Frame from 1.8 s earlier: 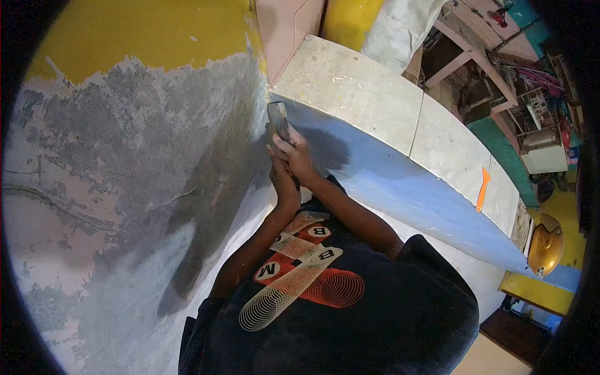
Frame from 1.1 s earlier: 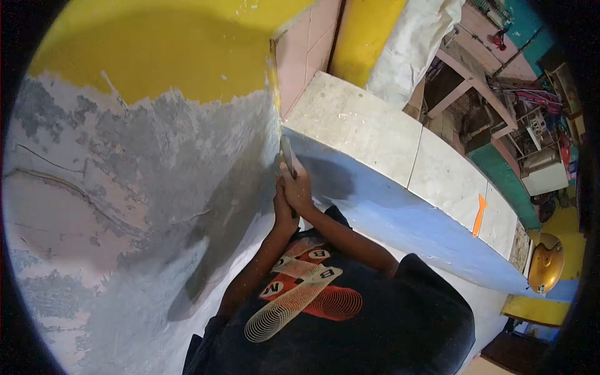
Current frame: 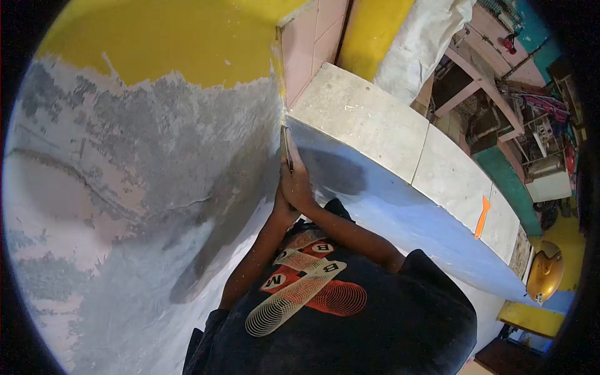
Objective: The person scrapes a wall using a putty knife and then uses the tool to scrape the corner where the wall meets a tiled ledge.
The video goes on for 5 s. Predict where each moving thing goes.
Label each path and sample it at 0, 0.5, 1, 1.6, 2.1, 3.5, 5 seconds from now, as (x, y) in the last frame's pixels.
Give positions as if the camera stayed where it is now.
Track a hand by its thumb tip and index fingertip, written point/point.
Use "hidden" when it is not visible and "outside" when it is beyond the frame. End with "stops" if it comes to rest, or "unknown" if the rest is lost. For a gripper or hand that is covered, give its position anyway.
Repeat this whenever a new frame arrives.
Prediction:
metal putty knife with dark handle: (288, 155) (297, 154) (295, 155) (297, 168) (291, 160) (292, 165) (294, 168)
left hand: (283, 174)/(300, 170) (291, 169)/(307, 162) (288, 171)/(305, 169) (294, 184)/(309, 178) (287, 174)/(301, 173) (288, 180)/(299, 174) (290, 184)/(299, 181)
right hand: (284, 160)/(292, 136) (293, 155)/(294, 140) (290, 158)/(292, 139) (291, 168)/(295, 157) (287, 162)/(290, 145) (286, 163)/(289, 151) (287, 169)/(290, 165)

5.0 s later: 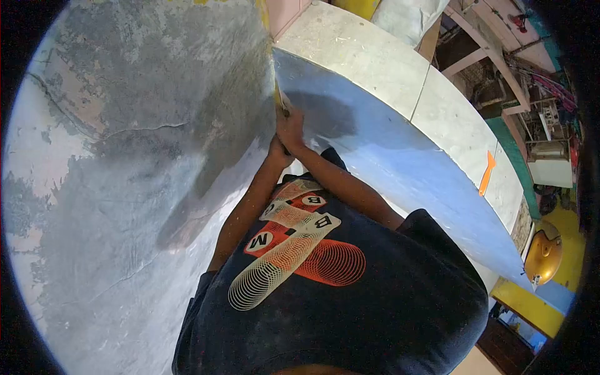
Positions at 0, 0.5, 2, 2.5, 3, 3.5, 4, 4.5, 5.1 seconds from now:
metal putty knife with dark handle: (284, 108) (281, 107) (294, 136) (314, 132) (292, 126) (278, 131) (280, 122) (290, 138) (294, 125)
left hand: (280, 125)/(290, 122) (275, 125)/(285, 120) (284, 137)/(297, 137) (314, 124)/(325, 125) (296, 119)/(305, 121) (274, 119)/(283, 121) (276, 113)/(285, 113) (280, 129)/(291, 128) (281, 131)/(307, 128)
right hand: (276, 108)/(279, 105) (274, 103)/(274, 100) (290, 127)/(290, 132) (305, 121)/(306, 127) (286, 114)/(285, 120) (273, 107)/(272, 116) (277, 107)/(273, 114) (288, 121)/(281, 127) (284, 123)/(286, 115)

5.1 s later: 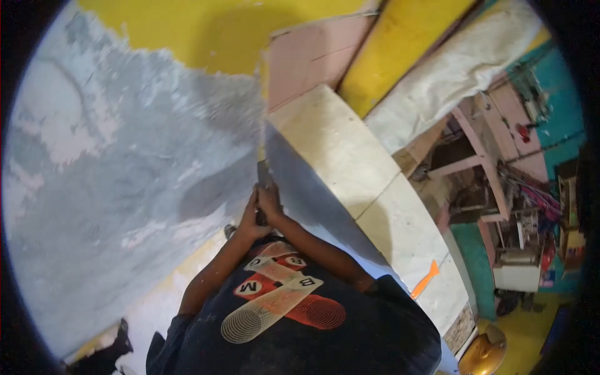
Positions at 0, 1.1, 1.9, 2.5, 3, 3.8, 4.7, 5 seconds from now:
metal putty knife with dark handle: (263, 187) (254, 172) (254, 167) (257, 168) (260, 162) (261, 169) (261, 201) (251, 192)
left hand: (250, 189)/(274, 194) (257, 217)/(251, 189) (255, 204)/(260, 193) (252, 185)/(261, 187) (250, 183)/(260, 184) (264, 197)/(270, 194) (251, 198)/(265, 204) (246, 191)/(258, 195)
right hand: (256, 183)/(262, 175) (245, 168)/(260, 158) (248, 165)/(264, 148) (256, 162)/(264, 148) (256, 161)/(266, 144) (256, 168)/(261, 160) (261, 191)/(258, 196) (254, 178)/(252, 182)

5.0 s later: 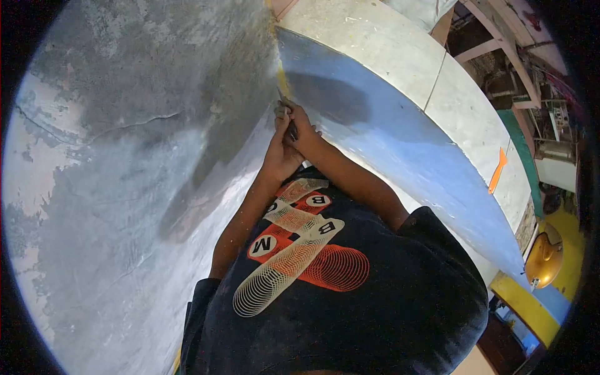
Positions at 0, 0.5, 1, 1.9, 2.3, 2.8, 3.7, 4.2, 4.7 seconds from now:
metal putty knife with dark handle: (288, 117) (281, 108) (286, 100) (277, 95) (283, 94) (281, 114) (280, 107) (282, 100) (278, 102)
left hand: (283, 117)/(297, 116) (287, 114)/(296, 112) (293, 112)/(299, 106) (280, 91)/(289, 94) (284, 88)/(294, 91) (270, 108)/(292, 110) (269, 112)/(289, 108) (272, 106)/(290, 108) (266, 108)/(284, 106)
right hand: (284, 102)/(284, 106) (279, 92)/(280, 101) (294, 86)/(286, 89) (277, 81)/(275, 91) (282, 78)/(278, 89) (281, 102)/(276, 103) (272, 95)/(285, 76) (274, 95)/(279, 83) (271, 95)/(276, 85)

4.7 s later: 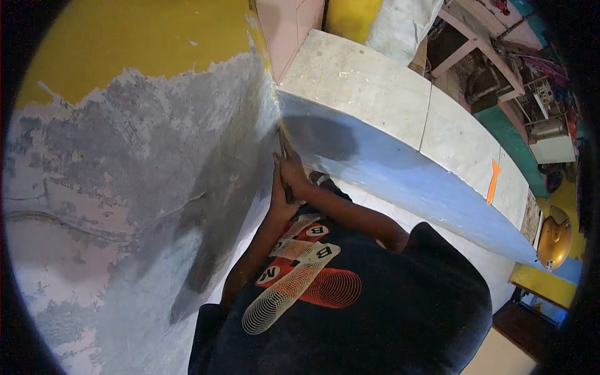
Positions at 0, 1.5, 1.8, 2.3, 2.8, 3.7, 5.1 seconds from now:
metal putty knife with dark handle: (284, 157) (285, 156) (285, 151) (282, 141) (287, 156) (289, 152) (288, 149)
left hand: (275, 166)/(290, 160) (273, 163)/(288, 157) (270, 161)/(281, 172) (270, 156)/(283, 151) (279, 164)/(294, 161) (276, 167)/(290, 164) (278, 160)/(297, 158)
right hand: (278, 153)/(280, 141) (276, 155)/(285, 135) (276, 149)/(280, 135) (275, 144)/(280, 129) (281, 156)/(287, 142) (282, 152)/(286, 141) (280, 152)/(284, 138)

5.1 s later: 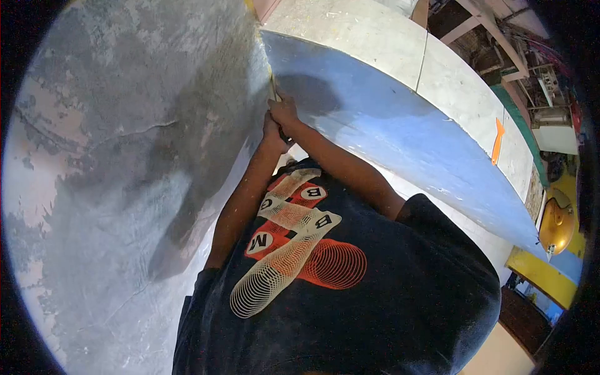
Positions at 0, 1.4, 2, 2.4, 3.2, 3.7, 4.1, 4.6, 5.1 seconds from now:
left hand: (267, 111)/(287, 110) (276, 99)/(292, 99) (267, 112)/(291, 108) (267, 113)/(279, 109) (260, 117)/(274, 111) (260, 112)/(275, 110) (254, 110)/(268, 109) (259, 109)/(271, 110) (254, 102)/(266, 105)
right hand: (268, 102)/(274, 89) (276, 94)/(275, 79) (271, 99)/(270, 92) (268, 97)/(276, 93) (263, 100)/(269, 84) (264, 97)/(272, 75) (261, 96)/(270, 76) (265, 89)/(270, 79) (264, 88)/(263, 88)

